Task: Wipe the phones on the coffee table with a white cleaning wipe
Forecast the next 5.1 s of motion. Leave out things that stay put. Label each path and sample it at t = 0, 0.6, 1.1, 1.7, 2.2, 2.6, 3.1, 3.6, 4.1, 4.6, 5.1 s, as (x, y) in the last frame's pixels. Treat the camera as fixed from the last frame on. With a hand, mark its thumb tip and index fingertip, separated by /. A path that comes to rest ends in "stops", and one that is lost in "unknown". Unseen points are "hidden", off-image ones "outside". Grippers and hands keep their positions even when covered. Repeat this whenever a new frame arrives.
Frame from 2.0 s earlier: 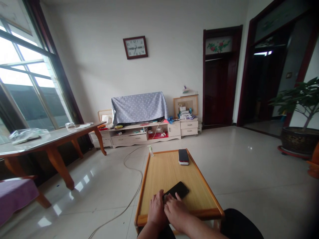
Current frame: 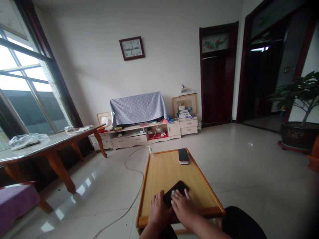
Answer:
white cleaning wipe: (174, 193) (183, 187) (181, 187) (180, 185) (178, 184) (177, 183) (175, 184) (170, 188) (172, 184) (178, 193) (169, 198)
right hand: (173, 200)/(169, 195) (182, 194)/(179, 189) (179, 193)/(177, 189) (177, 189)/(177, 187) (175, 188)/(174, 186) (175, 189)/(172, 186) (174, 190)/(170, 187) (170, 192)/(166, 190) (170, 189)/(167, 188) (178, 205)/(175, 196) (169, 206)/(166, 199)

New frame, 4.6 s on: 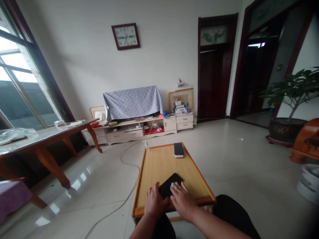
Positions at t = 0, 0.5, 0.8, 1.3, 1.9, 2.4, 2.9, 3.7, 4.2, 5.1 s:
white cleaning wipe: (173, 185) (164, 190) (175, 181) (175, 180) (165, 188) (163, 187) (160, 187) (170, 174) (170, 175) (167, 179)
right hand: (172, 196)/(170, 188) (164, 198)/(161, 191) (171, 186)/(171, 182) (171, 186)/(170, 182) (163, 194)/(162, 189) (161, 194)/(160, 188) (162, 192)/(159, 188) (166, 180)/(166, 176) (167, 182)/(167, 177) (165, 187)/(164, 181)

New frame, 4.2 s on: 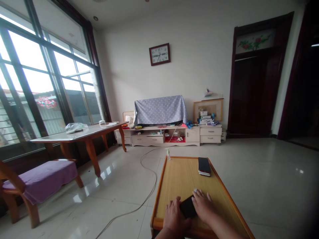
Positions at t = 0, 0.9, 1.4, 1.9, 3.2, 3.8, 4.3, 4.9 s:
white cleaning wipe: (195, 191) (192, 195) (193, 194) (195, 194) (194, 206) (200, 197) (198, 195) (199, 192)
left hand: (188, 224)/(180, 199) (188, 216)/(181, 198) (187, 213)/(181, 197) (188, 218)/(179, 200) (188, 219)/(182, 201) stops
right hand: (193, 199)/(192, 193) (189, 204)/(187, 197) (191, 200)/(190, 195) (192, 200)/(191, 195) (192, 212)/(188, 207) (198, 202)/(194, 199) (196, 200)/(193, 198) (197, 196)/(194, 193)

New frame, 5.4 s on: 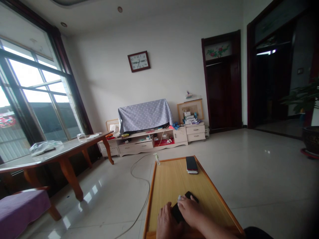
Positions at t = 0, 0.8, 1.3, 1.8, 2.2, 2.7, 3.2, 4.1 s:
white cleaning wipe: (180, 198) (175, 209) (178, 212) (182, 211) (185, 205) (184, 199) (174, 205) (190, 209)
left hand: (180, 224)/(171, 204) (175, 219)/(171, 205) (175, 221)/(172, 206) (177, 222)/(171, 206) (178, 222)/(172, 205) (179, 223)/(172, 206) (178, 220)/(172, 204) (181, 223)/(175, 208)
right hand: (179, 203)/(175, 205) (176, 217)/(172, 209) (176, 222)/(174, 216) (180, 222)/(178, 215) (182, 210)/(180, 209) (182, 203)/(180, 204) (175, 209)/(171, 208) (190, 223)/(187, 210)

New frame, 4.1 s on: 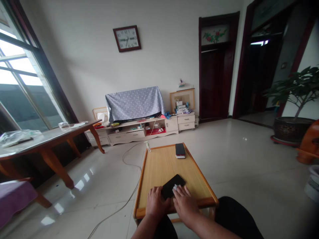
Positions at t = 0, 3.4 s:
blue-backed smartphone: (172, 186) (178, 174)
white cleaning wipe: (175, 188) (190, 167)
left hand: (167, 199)/(162, 188) (176, 184)/(170, 176)
right hand: (175, 199)/(172, 189) (189, 165)/(189, 168)

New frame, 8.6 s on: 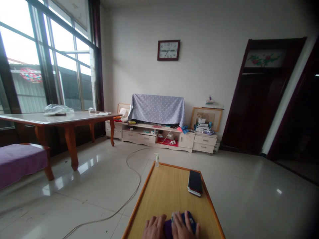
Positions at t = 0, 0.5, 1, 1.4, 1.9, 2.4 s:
blue-backed smartphone: (178, 226) (182, 224) (184, 224) (182, 225) (182, 218) hidden
white cleaning wipe: (173, 218) (168, 220) (169, 220) (179, 213) (180, 207) (186, 211)
left hand: (162, 229)/(167, 219) outside/(168, 222) (169, 237)/(169, 221) outside/(172, 221) (176, 232)/(171, 214) unknown
right hand: (173, 222)/(172, 214) (169, 227)/(166, 217) (170, 227)/(168, 216) (179, 221)/(178, 211) (182, 211)/(178, 204) (184, 219)/(181, 209)

